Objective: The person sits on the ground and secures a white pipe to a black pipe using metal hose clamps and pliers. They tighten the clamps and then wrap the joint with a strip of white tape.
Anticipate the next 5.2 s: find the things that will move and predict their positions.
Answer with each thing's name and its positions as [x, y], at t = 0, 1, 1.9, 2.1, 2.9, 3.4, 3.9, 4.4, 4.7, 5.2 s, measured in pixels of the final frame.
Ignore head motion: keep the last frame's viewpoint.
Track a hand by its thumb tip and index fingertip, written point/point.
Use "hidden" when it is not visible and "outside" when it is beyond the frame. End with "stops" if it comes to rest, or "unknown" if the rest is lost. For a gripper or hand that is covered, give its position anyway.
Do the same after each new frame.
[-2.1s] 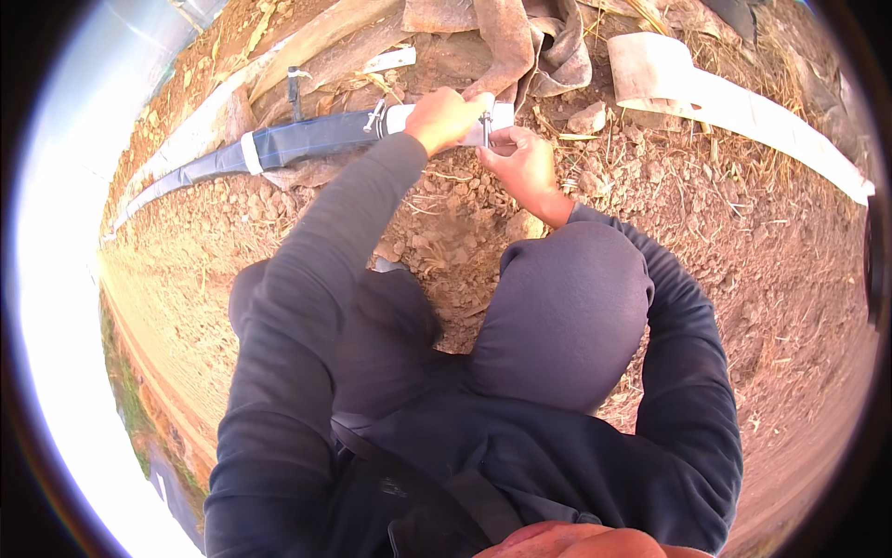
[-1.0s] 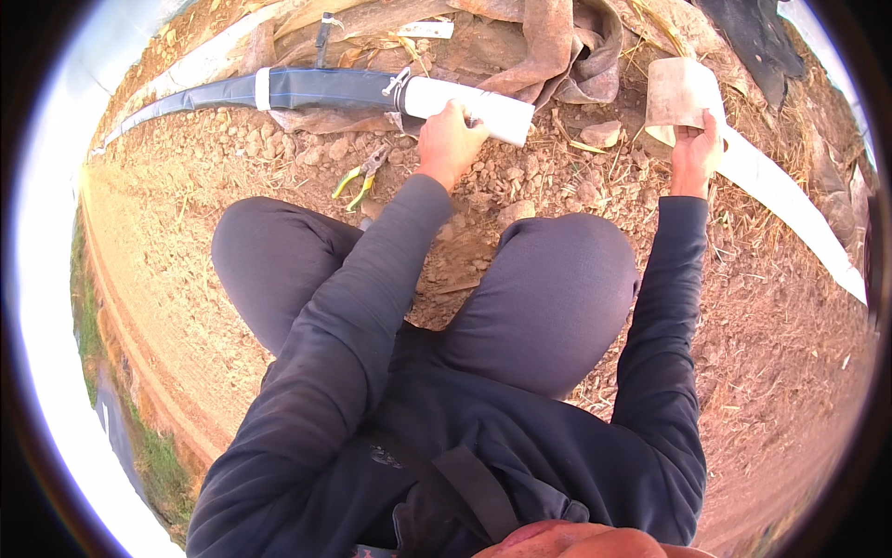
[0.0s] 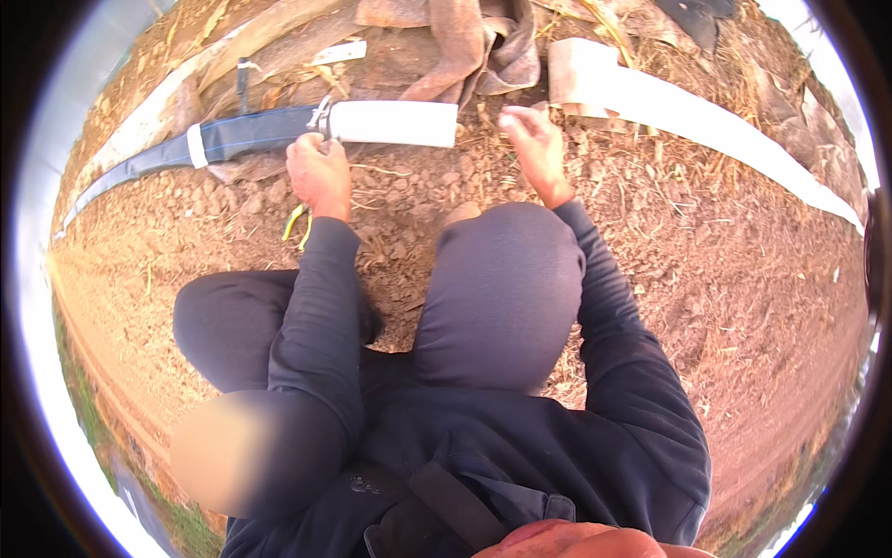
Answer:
white lay-flat hose: [690, 119] [611, 119] [636, 121] [635, 117] [801, 202] [683, 127] [633, 124] [623, 129] [642, 129] [630, 138]
short white pipe: [394, 123] [394, 123] [394, 123] [394, 123] [394, 123] [394, 123] [394, 123] [383, 118] [418, 120] [404, 114]
left hand: [330, 140]/[317, 139] [459, 108]/[428, 96] [505, 132]/[489, 112] [507, 131]/[482, 109] [450, 51]/[455, 50] [513, 98]/[506, 100] [498, 142]/[510, 148] [454, 99]/[442, 107] [408, 145]/[431, 90] [393, 144]/[412, 89]
right hand: [504, 121]/[505, 113] [466, 130]/[467, 120] [513, 84]/[496, 85] [517, 85]/[494, 82] [870, 247]/[871, 254] [550, 122]/[545, 99] [515, 123]/[513, 106] [474, 103]/[469, 93] [479, 108]/[468, 95] [463, 113]/[441, 100]

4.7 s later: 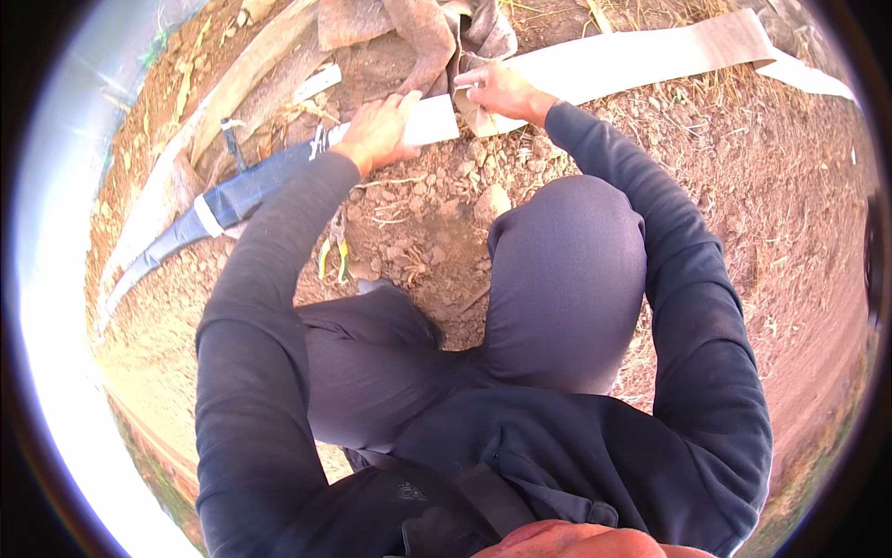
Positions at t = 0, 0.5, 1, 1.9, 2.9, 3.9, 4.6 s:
white lay-flat hose: [634, 57] [634, 65] [625, 62] [605, 62] [582, 73] [629, 54] [616, 64]
short white pipe: [415, 123] [395, 123] [390, 143] [344, 158] [333, 165] [357, 134] [347, 153]
left hand: [414, 149]/[418, 90] [399, 152]/[399, 93] [421, 157]/[425, 92] [431, 146]/[467, 94] [437, 134]/[462, 98] [423, 141]/[454, 82] [430, 138]/[451, 89]
right hand: [470, 92]/[455, 83] [456, 101]/[431, 96] [464, 102]/[444, 93] [468, 119]/[467, 73] [469, 129]/[485, 95] [463, 102]/[479, 111] [481, 98]/[490, 95]

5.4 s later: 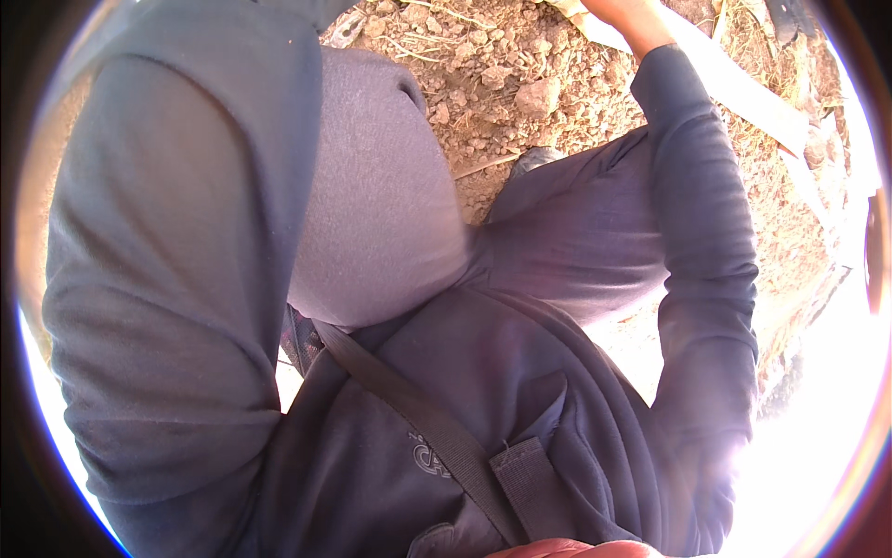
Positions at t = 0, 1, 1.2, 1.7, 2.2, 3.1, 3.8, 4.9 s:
white lay-flat hose: [725, 81] [736, 80] [735, 81] [730, 78] [733, 80] [716, 77] [728, 97] [700, 67]
left hand: outside outside outside outside outside [533, 8]/outside [543, 7]/outside outside
right hand: outside [566, 6]/outside [560, 8]/outside [545, 12]/outside [550, 15]/outside [579, 63]/outside [626, 57]/[651, 10] [542, 6]/outside

